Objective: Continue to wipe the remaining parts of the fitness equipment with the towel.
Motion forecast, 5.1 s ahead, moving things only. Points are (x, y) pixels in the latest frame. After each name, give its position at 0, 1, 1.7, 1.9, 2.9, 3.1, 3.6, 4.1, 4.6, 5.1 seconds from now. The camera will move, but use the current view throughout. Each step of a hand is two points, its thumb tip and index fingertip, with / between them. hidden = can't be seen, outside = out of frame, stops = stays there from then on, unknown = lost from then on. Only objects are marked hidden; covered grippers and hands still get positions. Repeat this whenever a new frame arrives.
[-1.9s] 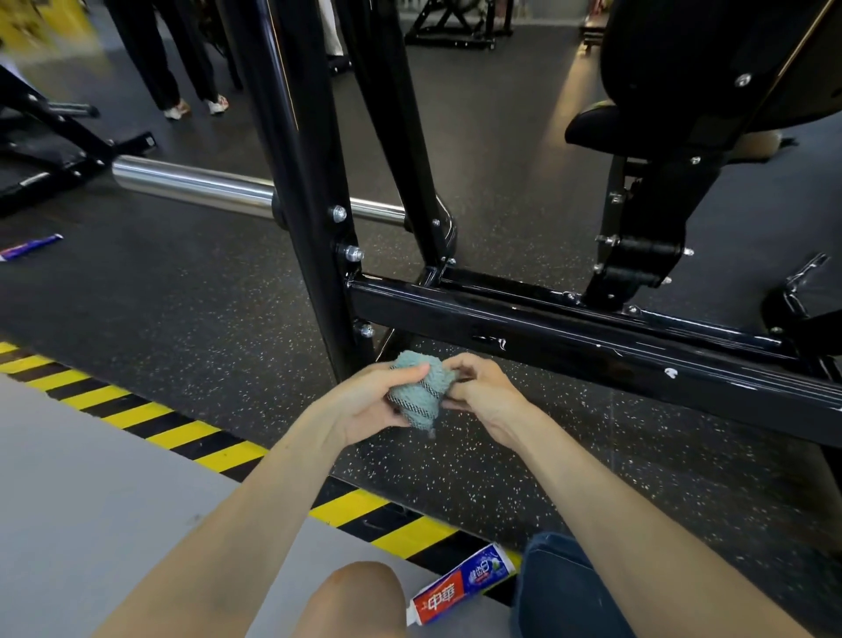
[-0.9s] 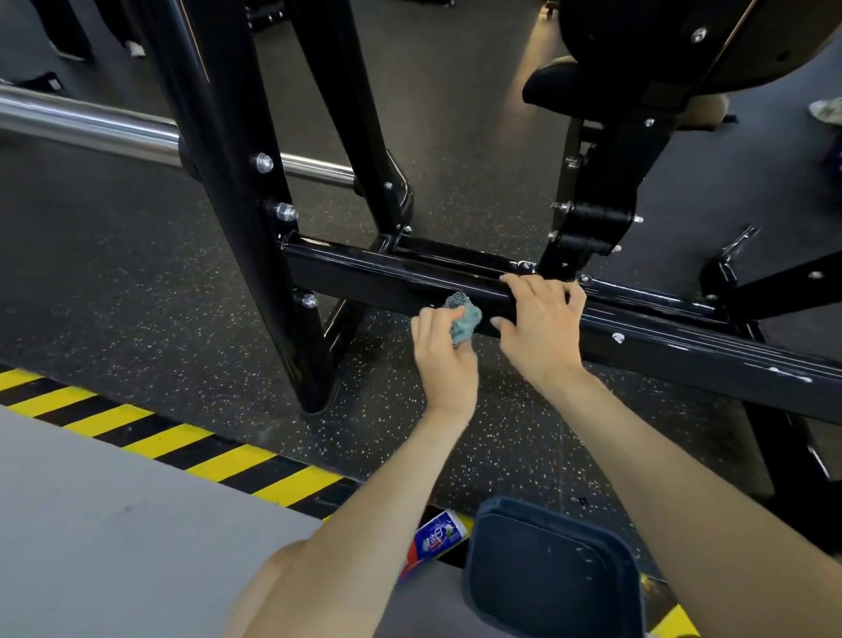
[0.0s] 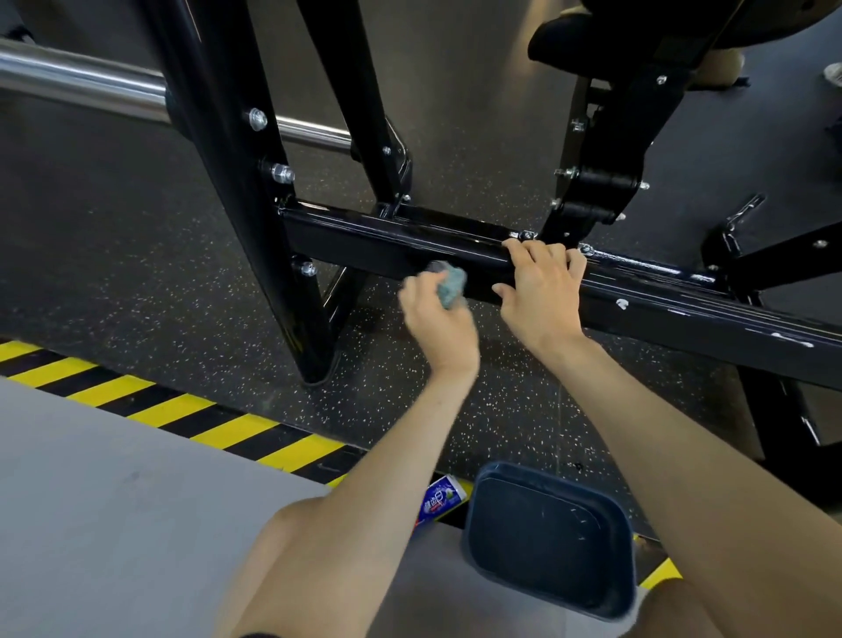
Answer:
teal cleaning towel: (449, 284) (332, 242) (431, 228) (385, 212) (478, 280) (307, 245) (520, 342) (557, 403) (545, 506) (539, 540)
left hand: (448, 297)/(446, 283) (341, 245)/(326, 230) (403, 239)/(431, 212) (368, 219)/(369, 197) (466, 302)/(473, 268) (322, 256)/(302, 239) (528, 341)/(513, 310) (561, 402)/(566, 397) (544, 503)/(544, 471) (525, 544)/(533, 536)
right hand: (500, 281)/(513, 238) (500, 284)/(512, 240) (498, 278)/(512, 235) (499, 279)/(511, 235) (498, 281)/(511, 236) (495, 275)/(509, 233) (576, 329)/(558, 303) (560, 418)/(556, 390) (569, 509)/(547, 499) (552, 530)/(550, 531)

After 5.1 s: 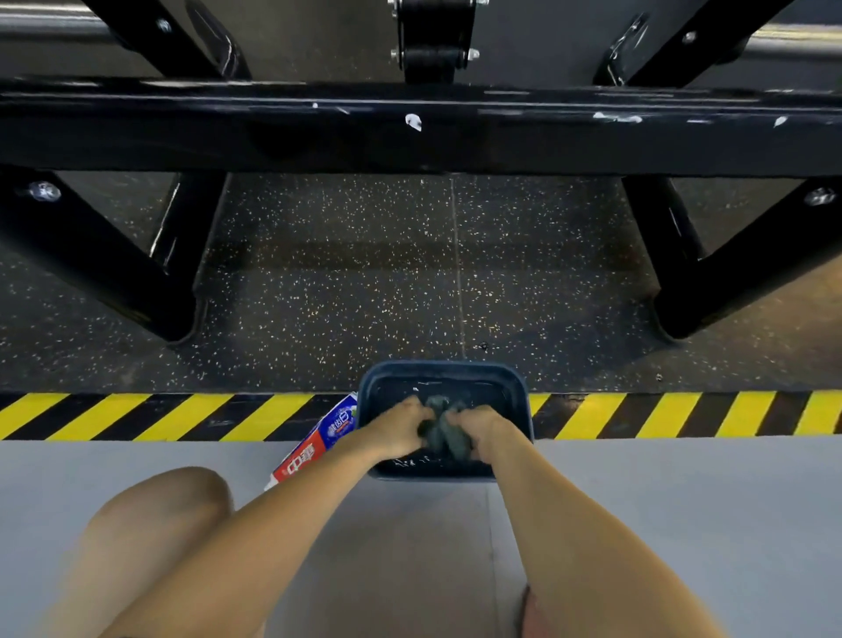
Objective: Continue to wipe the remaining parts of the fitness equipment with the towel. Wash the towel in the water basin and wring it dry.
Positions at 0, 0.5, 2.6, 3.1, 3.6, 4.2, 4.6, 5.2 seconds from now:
teal cleaning towel: (442, 428) (437, 431) (462, 423) (458, 419) (455, 415) (437, 403) (439, 399) (435, 407)
left hand: (425, 435)/(435, 426) (403, 392)/(401, 382) (468, 404)/(457, 426) (485, 387)/(476, 424) (439, 417)/(429, 397) (438, 414)/(435, 405) (447, 376)/(445, 377) (441, 406)/(431, 385)
right hand: (452, 414)/(456, 416) (468, 426)/(475, 427) (464, 397)/(449, 415) unknown

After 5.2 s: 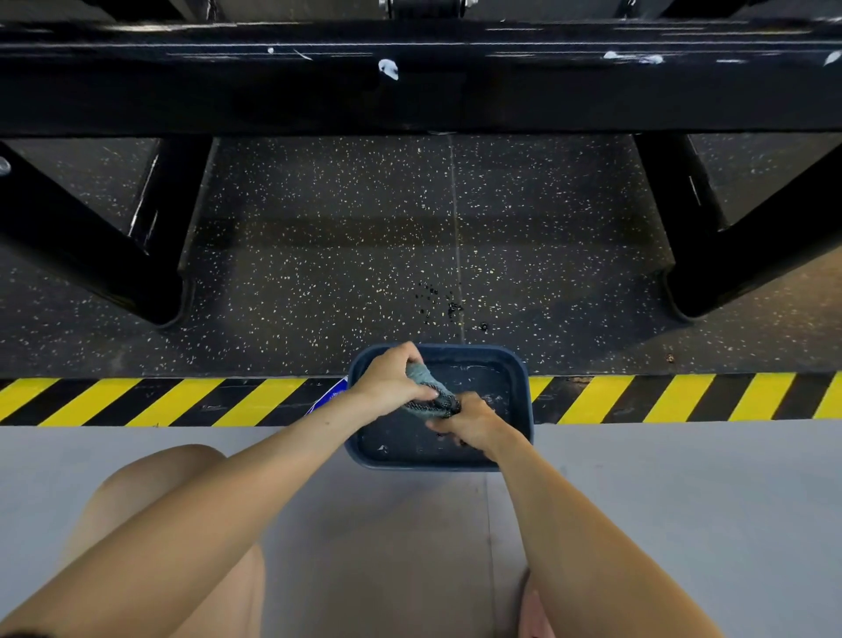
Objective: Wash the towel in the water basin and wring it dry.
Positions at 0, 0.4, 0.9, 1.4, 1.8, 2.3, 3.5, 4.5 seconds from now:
teal cleaning towel: (429, 392) (434, 385) (450, 412) hidden hidden hidden (428, 395) (344, 315)
left hand: (435, 391)/(424, 369) (406, 372)/(428, 374) (429, 451)/(460, 363) (429, 404)/(434, 411) (433, 415)/(432, 414) (438, 414)/(459, 381) (425, 393)/(428, 398) (304, 307)/(320, 288)
right hand: (427, 423)/(432, 416) (446, 414)/(441, 411) (446, 392)/(423, 394) (434, 421)/(433, 410) (450, 396)/(441, 379) (460, 450)/(464, 447) (433, 430)/(436, 370) (335, 306)/(343, 287)

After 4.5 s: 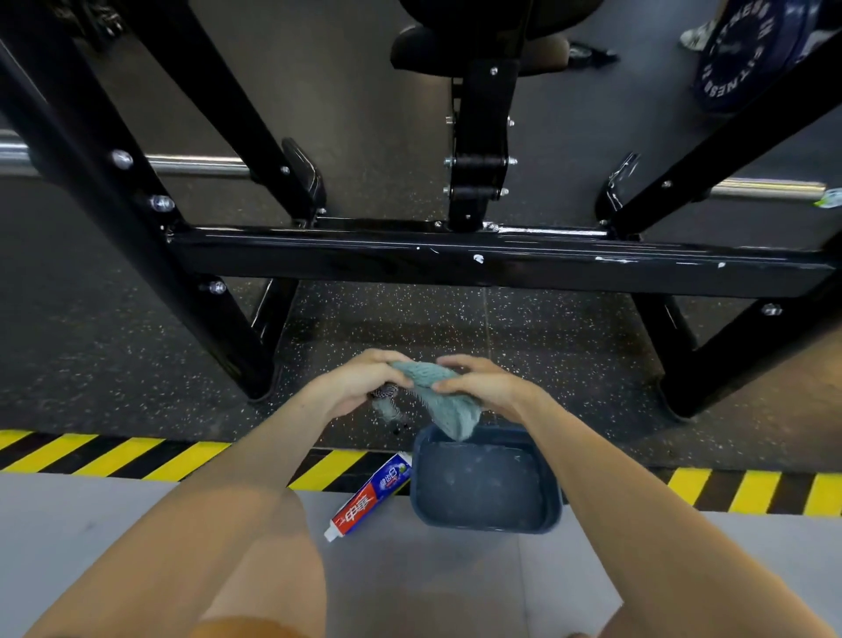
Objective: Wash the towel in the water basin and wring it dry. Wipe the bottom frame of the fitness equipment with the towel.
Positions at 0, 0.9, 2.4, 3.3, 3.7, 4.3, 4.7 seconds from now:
teal cleaning towel: (437, 395) (430, 385) (379, 375) (195, 230) (325, 241) (444, 228) (440, 244)
left hand: (412, 388)/(424, 376) (423, 356)/(413, 358) (349, 348)/(355, 346) (219, 240)/(211, 234) (344, 261)/(341, 245) (421, 250)/(444, 257) (417, 276)/(426, 264)
right hand: (432, 388)/(433, 376) (455, 372)/(439, 377) (392, 365)/(398, 330) (382, 261)/(376, 220) (488, 266)/(488, 209) (511, 264)/(519, 226) (507, 265)/(516, 229)

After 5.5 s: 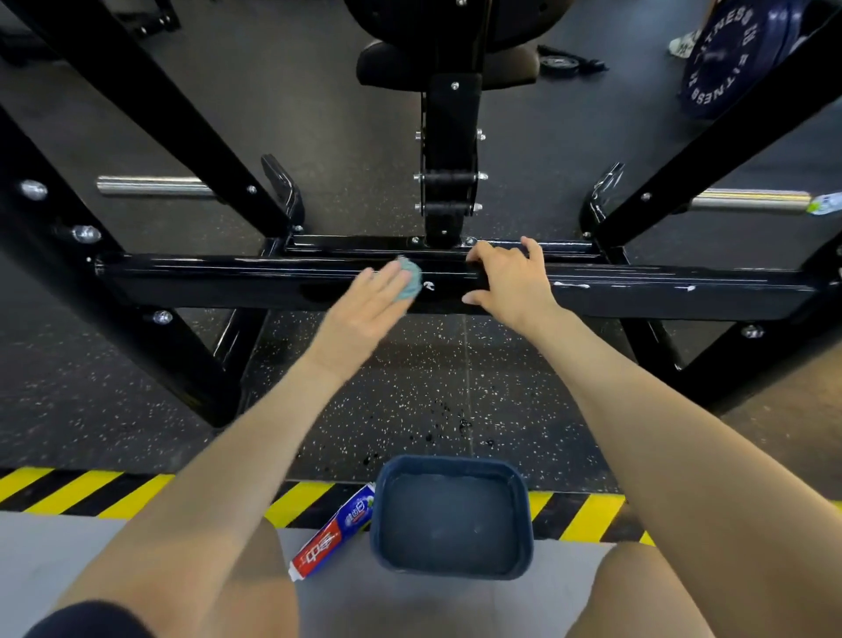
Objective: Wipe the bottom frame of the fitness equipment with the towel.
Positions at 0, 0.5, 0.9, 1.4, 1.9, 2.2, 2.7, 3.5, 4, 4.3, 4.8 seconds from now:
teal cleaning towel: (408, 278) (440, 295) (440, 290) (438, 287) (394, 294) (429, 271) (324, 284) (401, 279) (448, 275) (404, 272) (509, 270)
left hand: (381, 312)/(407, 291) (412, 307)/(427, 304) (420, 303)/(430, 299) (411, 306)/(427, 295) (357, 317)/(387, 294) (398, 297)/(419, 275) (317, 335)/(325, 279) (367, 319)/(405, 269) (429, 324)/(456, 277) (422, 314)/(397, 259) (485, 315)/(518, 270)
right hand: (462, 293)/(473, 256) (463, 290)/(472, 256) (459, 294)/(471, 257) (460, 293)/(472, 256) (461, 293)/(474, 257) (463, 292)/(476, 257) (462, 293)/(476, 255) (462, 294)/(475, 257) (463, 290)/(473, 256) (532, 298)/(550, 248) (606, 316)/(637, 253)

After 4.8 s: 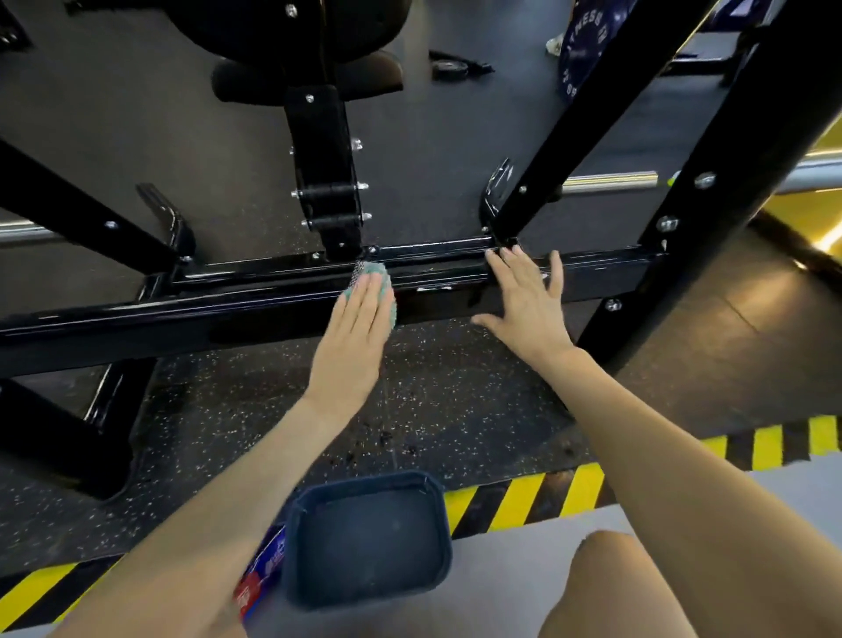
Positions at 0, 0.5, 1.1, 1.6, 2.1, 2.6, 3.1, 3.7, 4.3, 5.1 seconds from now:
teal cleaning towel: (371, 283) (443, 269) (430, 286) (422, 293) (474, 275) (564, 271) (517, 284) (535, 275) (570, 267) (656, 252)
left hand: (355, 331)/(378, 282) (425, 303)/(443, 272) (393, 315)/(428, 292) (395, 319)/(424, 297) (454, 310)/(479, 287) (534, 303)/(554, 285) (493, 310)/(524, 289) (514, 308)/(541, 282) (559, 298)/(578, 270) (638, 288)/(661, 266)
right hand: (478, 313)/(495, 249) (479, 295)/(488, 252) (477, 296)/(485, 252) (476, 297)/(485, 252) (475, 292)/(484, 248) (580, 288)/(578, 297) (581, 282)/(559, 288) (582, 280)/(559, 283) (584, 279)/(563, 284) (629, 322)/(635, 301)

